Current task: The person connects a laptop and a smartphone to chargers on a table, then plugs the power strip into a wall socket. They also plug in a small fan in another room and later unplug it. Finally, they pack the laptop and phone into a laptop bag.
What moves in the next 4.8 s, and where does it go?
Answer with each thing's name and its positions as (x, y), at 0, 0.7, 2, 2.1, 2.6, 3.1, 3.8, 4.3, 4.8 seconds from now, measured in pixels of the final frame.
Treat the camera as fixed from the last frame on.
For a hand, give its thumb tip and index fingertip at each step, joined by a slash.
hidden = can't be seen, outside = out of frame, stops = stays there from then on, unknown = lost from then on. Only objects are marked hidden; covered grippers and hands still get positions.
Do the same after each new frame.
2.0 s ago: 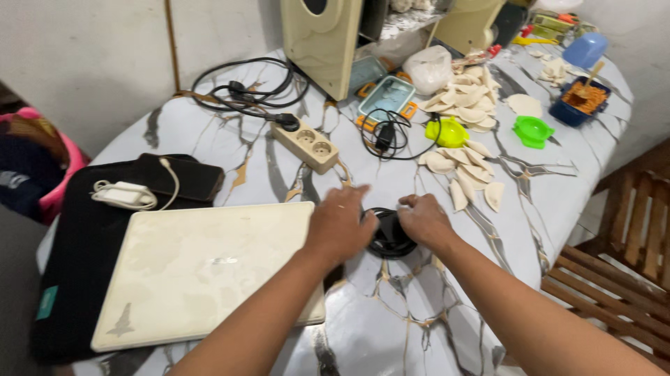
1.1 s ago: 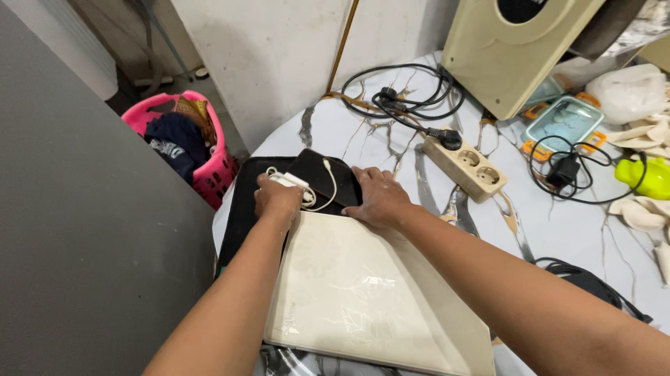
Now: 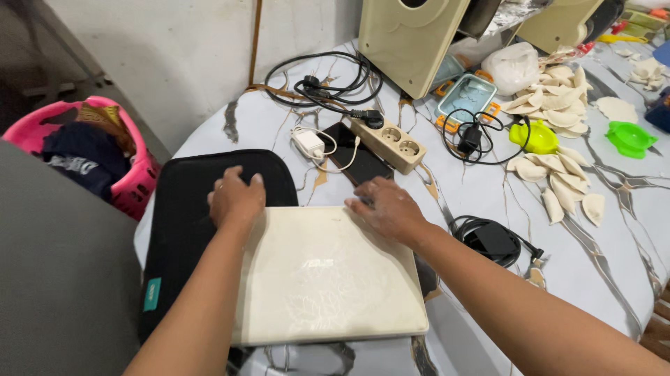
white ASUS laptop: (327, 272) (334, 295) (421, 243) (431, 238) (429, 240) (401, 299) (398, 288) (395, 264) (373, 246)
black laptop sleeve: (199, 240) (199, 240) (225, 247) (224, 243) (220, 244) (316, 221) (309, 233) (308, 225) (299, 227)
left hand: (258, 177)/(237, 169) (242, 292)/(206, 290) (311, 220)/(273, 210) (313, 234)/(267, 216) (264, 220)/(250, 213) (348, 260)/(338, 244) (311, 340)/(279, 311) (311, 316)/(301, 308) (295, 326)/(286, 323)
right hand: (349, 204)/(360, 196) (360, 255)/(388, 230) (455, 251)/(448, 222) (462, 248)/(455, 222) (465, 247)/(453, 220) (426, 280)/(411, 252) (430, 274)/(419, 250) (432, 254)/(426, 238) (412, 237)/(412, 228)

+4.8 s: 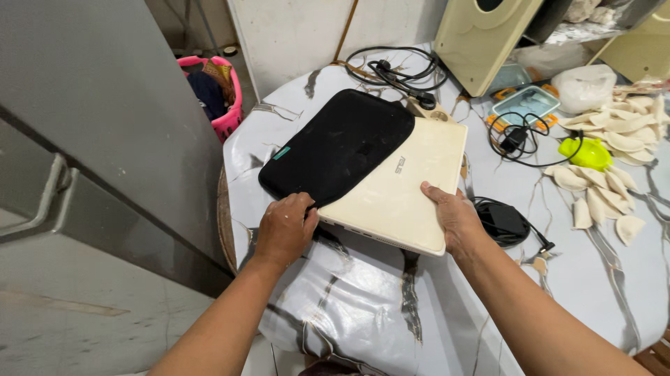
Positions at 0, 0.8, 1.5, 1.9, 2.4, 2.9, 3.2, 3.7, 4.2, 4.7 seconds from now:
white ASUS laptop: (389, 180) (382, 168) (377, 167) (368, 166) (370, 191) (379, 180) (374, 167) (375, 168) (384, 166) (356, 162)
black laptop sleeve: (337, 148) (330, 139) (318, 136) (322, 151) (305, 177) (304, 172) (310, 177) (316, 202) (329, 166) (313, 135)
left hand: (315, 211)/(309, 206) (311, 198)/(311, 197) (302, 192)/(302, 204) (318, 213)/(317, 231) (369, 177)/(353, 166) (374, 162)/(368, 160) (368, 143)/(351, 147) (346, 111)/(333, 123) (343, 100)/(335, 110) (303, 196)/(278, 180)
right hand: (424, 185)/(428, 184) (414, 170)/(407, 172) (403, 170)/(410, 174) (386, 171)/(398, 170) (378, 190)/(382, 189) (380, 181)/(381, 182) (378, 158)/(377, 156) (380, 159)/(383, 158) (383, 152)/(381, 152) (367, 146)/(364, 147)

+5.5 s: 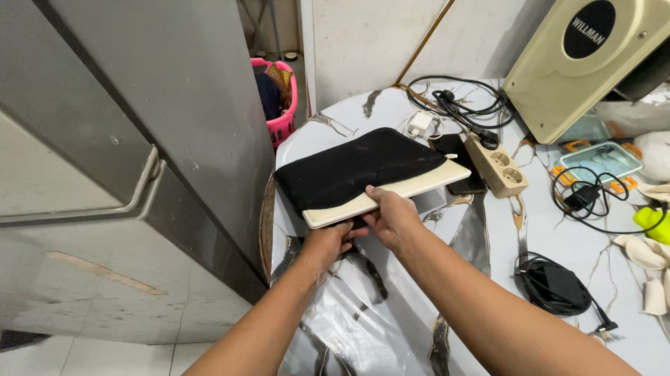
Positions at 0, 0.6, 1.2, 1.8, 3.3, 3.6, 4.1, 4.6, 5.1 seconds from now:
white ASUS laptop: (385, 190) (372, 232) (356, 239) (421, 185) (379, 283) (408, 253) (400, 263) (400, 259) (399, 256)
black laptop sleeve: (354, 169) (355, 186) (355, 183) (357, 173) (364, 198) (341, 200) stops
left hand: (349, 221)/(356, 217) (337, 248)/(349, 259) (426, 227)/(431, 186) (425, 193)/(427, 161) (316, 178)/(295, 185) (295, 206)/(279, 215) (297, 206)/(276, 186) (431, 222)/(431, 201) (559, 313)/(547, 248)
right hand: (371, 185)/(369, 189) (448, 210)/(438, 226) (457, 202)/(446, 198) (427, 188)/(418, 180) (409, 191)/(417, 188) (382, 165)/(378, 165) (386, 179)/(387, 179) (507, 212)/(507, 207) (592, 317)/(598, 307)

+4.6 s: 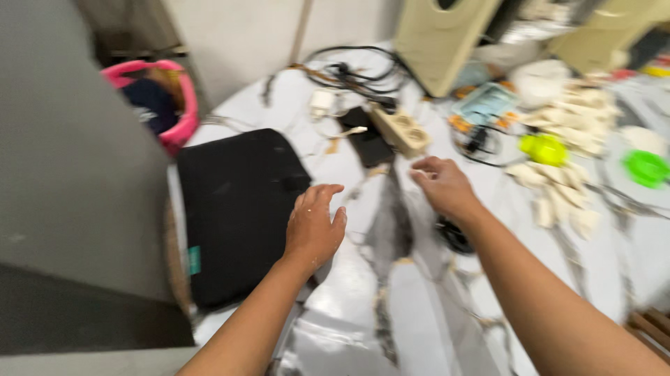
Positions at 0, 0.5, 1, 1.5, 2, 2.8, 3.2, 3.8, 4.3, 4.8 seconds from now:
black laptop charger with coiled cable: (454, 234) (471, 230) (448, 211) (300, 180) (224, 168) (219, 175) stops
white phone charger with cable: (321, 101) (321, 101) (321, 101) (321, 101) (321, 101) (321, 101) (319, 98) (304, 116) (325, 156) (326, 185)
left hand: (343, 211)/(339, 188) (474, 256)/(455, 200) (459, 234)/(424, 197) (326, 183)/(275, 190) (248, 168)/(198, 176) (251, 147)/(240, 134) (297, 150)/(296, 138) (308, 122)/(303, 131) (330, 151)/(330, 146) (318, 179)/(329, 173)
right hand: (414, 176)/(415, 170) (502, 247)/(505, 236) (467, 219)/(468, 221) (326, 183)/(319, 171) (250, 166)/(248, 155) (302, 132)/(314, 121) (303, 113)/(331, 87) (308, 130)/(318, 101) (343, 160)/(338, 125) (366, 149)/(340, 149)

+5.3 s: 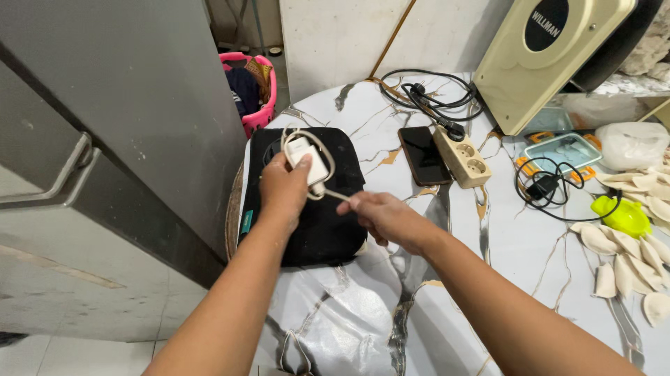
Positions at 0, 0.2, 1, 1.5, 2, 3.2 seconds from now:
white phone charger with cable: (307, 162) (299, 212) (301, 195) (302, 209) (298, 207) (255, 179)
black smartphone: (424, 156) (424, 156) (422, 152) (405, 169) (334, 190) (329, 191)
left hand: (309, 157)/(306, 154) (305, 209)/(294, 208) (312, 189)/(286, 176) (301, 196)/(268, 188) (308, 214)/(275, 213) (268, 184)/(260, 192)
right hand: (354, 201)/(344, 214) (344, 205)/(339, 208) (407, 175)/(445, 153) (384, 188)/(434, 160) (316, 221)/(365, 171) (304, 213)/(305, 232)

